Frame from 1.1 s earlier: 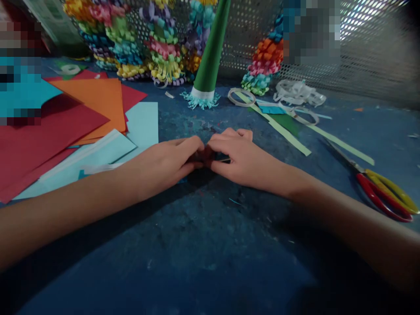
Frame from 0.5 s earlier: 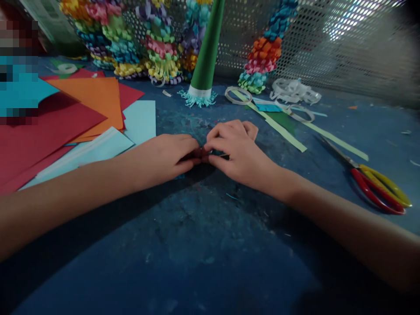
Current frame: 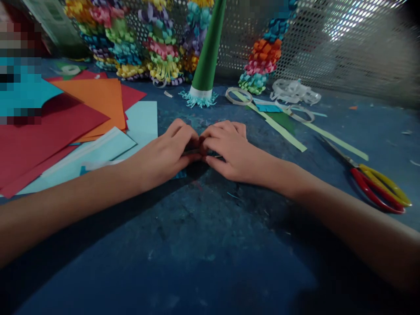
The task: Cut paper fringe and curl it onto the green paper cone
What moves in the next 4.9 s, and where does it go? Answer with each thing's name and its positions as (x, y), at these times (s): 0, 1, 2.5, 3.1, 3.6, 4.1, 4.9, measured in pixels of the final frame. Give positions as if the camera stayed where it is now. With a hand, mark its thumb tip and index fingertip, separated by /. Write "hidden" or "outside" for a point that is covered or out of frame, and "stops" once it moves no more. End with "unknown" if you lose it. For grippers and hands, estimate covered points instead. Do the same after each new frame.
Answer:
blue fringed paper strip: (186, 168) (186, 167) (186, 159) (189, 158) (187, 158) (188, 159) (212, 158)
thin wooden stick: (220, 157) hidden (235, 146) (233, 149) (275, 154) (273, 154) (245, 165)
left hand: (196, 154)/(194, 152) (192, 155)/(189, 157) (193, 141)/(189, 146) (188, 139)/(189, 143) (190, 138)/(190, 144) (157, 176)/(161, 167) (220, 179)/(218, 173)
right hand: (206, 157)/(205, 161) (208, 152)/(206, 157) (260, 140)/(255, 144) (252, 146)/(249, 149) (311, 152)/(309, 156) (277, 153)/(274, 158) (247, 165)/(245, 170)

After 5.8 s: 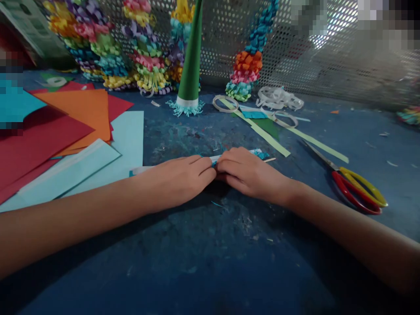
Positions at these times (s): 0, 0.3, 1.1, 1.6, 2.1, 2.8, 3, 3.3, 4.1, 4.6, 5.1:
left hand: (205, 178)/(206, 182) (211, 178)/(207, 181) (211, 183)/(206, 180) (208, 174)/(205, 177) (211, 170)/(207, 173) (209, 166)/(203, 168) (207, 165)/(203, 167) (205, 164)/(203, 165) (198, 156)/(204, 159) (207, 170)/(202, 174) (202, 167)/(203, 172)

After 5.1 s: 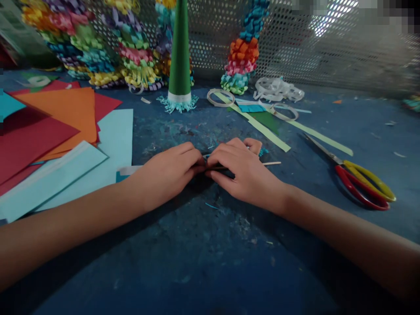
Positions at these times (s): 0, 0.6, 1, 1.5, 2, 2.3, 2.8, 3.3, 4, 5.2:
blue fringed paper strip: (203, 160) (203, 160) (203, 159) (203, 161) (203, 159) (197, 161) (193, 165) (188, 170) (194, 165) (199, 163)
thin wooden stick: (241, 166) (239, 165) (238, 162) (239, 161) (235, 164) (234, 164) (313, 161) (267, 166) (209, 172) (225, 170)
left hand: (195, 167)/(197, 173) (198, 169)/(197, 172) (200, 165)/(197, 168) (199, 164)/(198, 166) (200, 158)/(196, 163) (201, 156)/(194, 163) (192, 138)/(194, 146) (144, 206)/(152, 170) (140, 192)/(156, 169) (190, 184)/(190, 182)
right hand: (210, 170)/(211, 174) (208, 164)/(210, 169) (212, 159)/(207, 164) (212, 160)/(212, 167) (221, 154)/(218, 158) (239, 166)/(238, 168) (321, 170)/(314, 168) unknown

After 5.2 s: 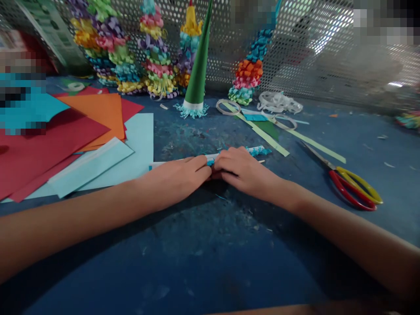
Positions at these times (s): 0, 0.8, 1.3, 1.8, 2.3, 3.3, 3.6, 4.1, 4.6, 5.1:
left hand: (202, 178)/(201, 177) (204, 174)/(201, 176) (207, 173)/(201, 175) (196, 174)/(198, 176) (196, 175)/(199, 177) (201, 178)/(199, 178) (205, 176)/(198, 175) (201, 172)/(199, 174) (202, 168)/(198, 173) (200, 167)/(201, 172)

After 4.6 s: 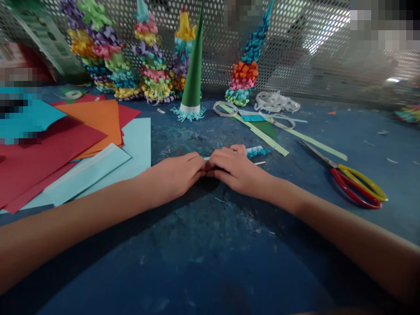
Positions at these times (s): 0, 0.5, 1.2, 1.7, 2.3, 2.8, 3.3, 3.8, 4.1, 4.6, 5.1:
left hand: (200, 171)/(197, 177) (198, 170)/(199, 175) (209, 182)/(204, 175) (203, 170)/(202, 171) (201, 170)/(202, 171) (200, 168)/(205, 171) (202, 167)/(203, 167) (198, 163)/(201, 165) (203, 162)/(201, 165) (201, 171)/(197, 172) (202, 174)/(195, 174)

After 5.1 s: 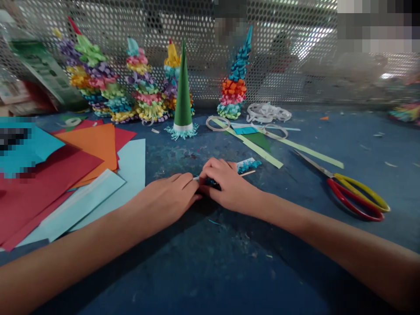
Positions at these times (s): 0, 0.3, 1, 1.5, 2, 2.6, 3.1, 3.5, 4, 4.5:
blue fringed paper strip: (198, 180) (198, 179) (199, 179) (197, 182) (197, 182) (198, 182) (197, 184) (194, 183) (197, 184) (212, 174)
thin wooden stick: (223, 181) (223, 179) (223, 180) (221, 179) (224, 180) (222, 181) (214, 186) (231, 182) (301, 178) (283, 155)
left hand: (196, 196)/(190, 194) (191, 188)/(190, 193) (193, 189)/(188, 192) (193, 189)/(190, 192) (191, 189)/(189, 192) (191, 187)/(189, 190) (191, 182)/(191, 184) (161, 196)/(167, 198) (161, 196)/(168, 195) (212, 179)/(208, 174)
right hand: (203, 185)/(203, 189) (203, 185)/(204, 191) (202, 185)/(203, 189) (203, 185)/(201, 189) (199, 189)/(200, 189) (197, 185)/(200, 189) (206, 172)/(208, 173) (253, 183)/(249, 182) (333, 177)/(333, 177) (319, 151)/(317, 153)

